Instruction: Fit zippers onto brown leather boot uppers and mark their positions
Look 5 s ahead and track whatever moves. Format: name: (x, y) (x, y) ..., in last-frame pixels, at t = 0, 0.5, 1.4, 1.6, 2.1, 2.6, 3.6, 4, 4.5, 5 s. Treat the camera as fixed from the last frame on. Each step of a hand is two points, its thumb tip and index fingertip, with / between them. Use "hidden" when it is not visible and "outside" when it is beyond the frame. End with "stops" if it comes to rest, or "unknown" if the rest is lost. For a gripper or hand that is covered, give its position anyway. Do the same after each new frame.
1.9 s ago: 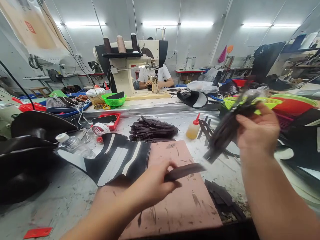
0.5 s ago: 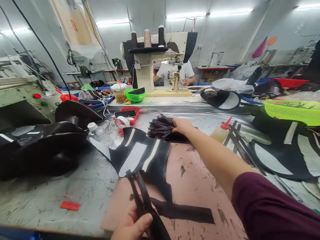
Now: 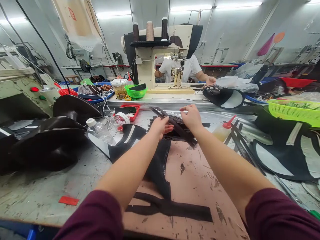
brown leather boot upper: (145, 155) (145, 155) (145, 155) (145, 155) (145, 155) (151, 140) (154, 148) (160, 149) (165, 143) (165, 145)
dark brown zipper: (167, 208) (170, 213) (187, 224) (188, 223) (183, 226) (174, 217) stops
left hand: (168, 117)/(168, 118) (159, 199)/(161, 190) (169, 212)/(164, 219) (160, 210)/(154, 219) (142, 202)/(136, 210) (154, 155)/(159, 138) (145, 172)/(138, 151) (147, 165)/(143, 147) (156, 157)/(150, 143) (160, 165)/(154, 148)
right hand: (183, 111)/(180, 110) (187, 215)/(176, 201) outside/(178, 217) outside/(181, 216) outside/(182, 218) (170, 201)/(165, 171) unknown

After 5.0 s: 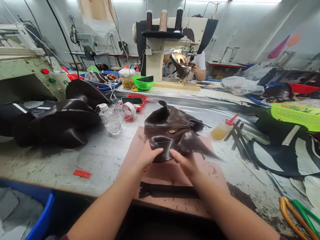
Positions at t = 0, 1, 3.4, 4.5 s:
brown leather boot upper: (171, 133) (170, 158) (172, 156) (171, 152)
dark brown zipper: (170, 191) (159, 196) (185, 198) (166, 194)
left hand: (165, 148)/(160, 135) (147, 215)/(151, 197) (176, 222)/(178, 204) (197, 220)/(198, 201)
right hand: (170, 147)/(173, 145) (164, 183)/(166, 198) unknown

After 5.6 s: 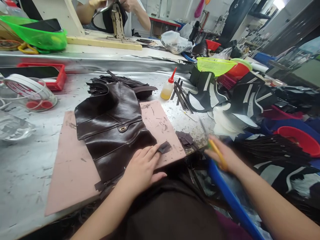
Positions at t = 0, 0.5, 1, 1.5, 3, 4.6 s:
brown leather boot upper: (118, 130) (116, 133) (117, 131) (119, 130) (126, 134) (129, 192)
dark brown zipper: (122, 176) (120, 177) (119, 178) (123, 177) (128, 178) (106, 144)
yellow and green scissors: (214, 148) (186, 179) (193, 176) (208, 137) stops
left hand: (165, 172)/(159, 154) (163, 173)/(159, 155) (163, 172)/(159, 155) (163, 169)/(159, 155) (163, 160)/(165, 161) (81, 146)/(78, 142)
right hand: (204, 150)/(205, 138) (170, 173)/(168, 168) (182, 165)/(180, 166) (184, 137)/(181, 134) (167, 158)/(168, 162) (153, 184)/(144, 181)

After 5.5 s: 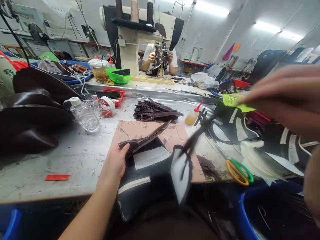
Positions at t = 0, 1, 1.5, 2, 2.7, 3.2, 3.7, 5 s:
brown leather boot upper: (153, 173) (157, 174) (161, 155) (161, 171) (155, 165) (156, 168) (153, 171) (152, 172)
dark brown zipper: (149, 138) (146, 139) (145, 137) (154, 149) (150, 167) (136, 178) (135, 178) (132, 178)
left hand: (131, 143)/(129, 138) (129, 144)/(129, 141) (130, 142)/(130, 142) (135, 150)/(137, 147) (134, 163)/(132, 163) (130, 174)/(123, 178) (126, 188)/(126, 194) (123, 191)/(129, 185)
right hand: (246, 106)/(233, 103) (177, 215)/(166, 199) (175, 180)/(164, 169) (174, 167)/(173, 169) (144, 188)/(150, 188) (141, 181)/(147, 183) (142, 180)/(148, 182) (139, 177)/(145, 179)

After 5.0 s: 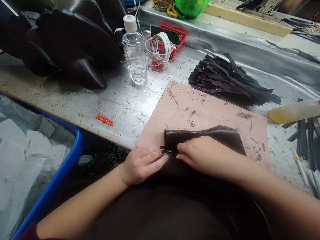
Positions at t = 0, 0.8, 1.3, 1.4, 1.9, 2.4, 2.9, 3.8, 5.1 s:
brown leather boot upper: (202, 160) (203, 159) (202, 152) (199, 153) (200, 152) (203, 150) (206, 150) (204, 147) (208, 152)
dark brown zipper: (171, 151) (170, 148) (187, 149) (187, 149) (186, 147) (188, 146) (186, 146) (187, 145) (186, 142)
left hand: (160, 160)/(168, 159) (160, 179)/(174, 165) (171, 173)/(179, 159) (171, 172)/(179, 159) (184, 171)/(193, 161) (193, 168)/(196, 157) (195, 167)/(200, 154) (202, 166)/(214, 155) (202, 170)/(217, 155)
right hand: (179, 154)/(186, 160) (177, 151)/(183, 156) (203, 149)/(207, 158) (200, 149)/(205, 158) (200, 147)/(204, 154) (220, 159)/(226, 157) (216, 146)/(221, 152) (231, 152)/(235, 159) (263, 142)/(273, 142)

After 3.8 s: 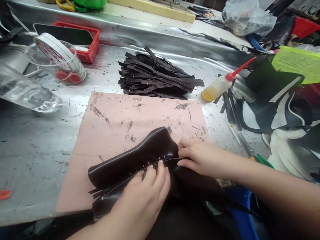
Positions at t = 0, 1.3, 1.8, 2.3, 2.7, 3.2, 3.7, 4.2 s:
brown leather boot upper: (155, 167) (161, 169) (168, 176) (164, 182) (169, 180) (170, 178) stops
thin white and yellow marking pen: (234, 135) hidden hidden outside (151, 188) (154, 186) (153, 185) (155, 181)
left hand: (158, 193)/(167, 172) (160, 195)/(169, 171) (139, 214)/(147, 193) (142, 220)/(145, 192) stops
right hand: (179, 161)/(185, 167) (204, 132)/(211, 129) (232, 134)/(230, 132) (201, 239)/(185, 229) (139, 198)/(135, 199) (138, 196)/(137, 199) (139, 196)/(138, 200) (144, 190)/(141, 192)

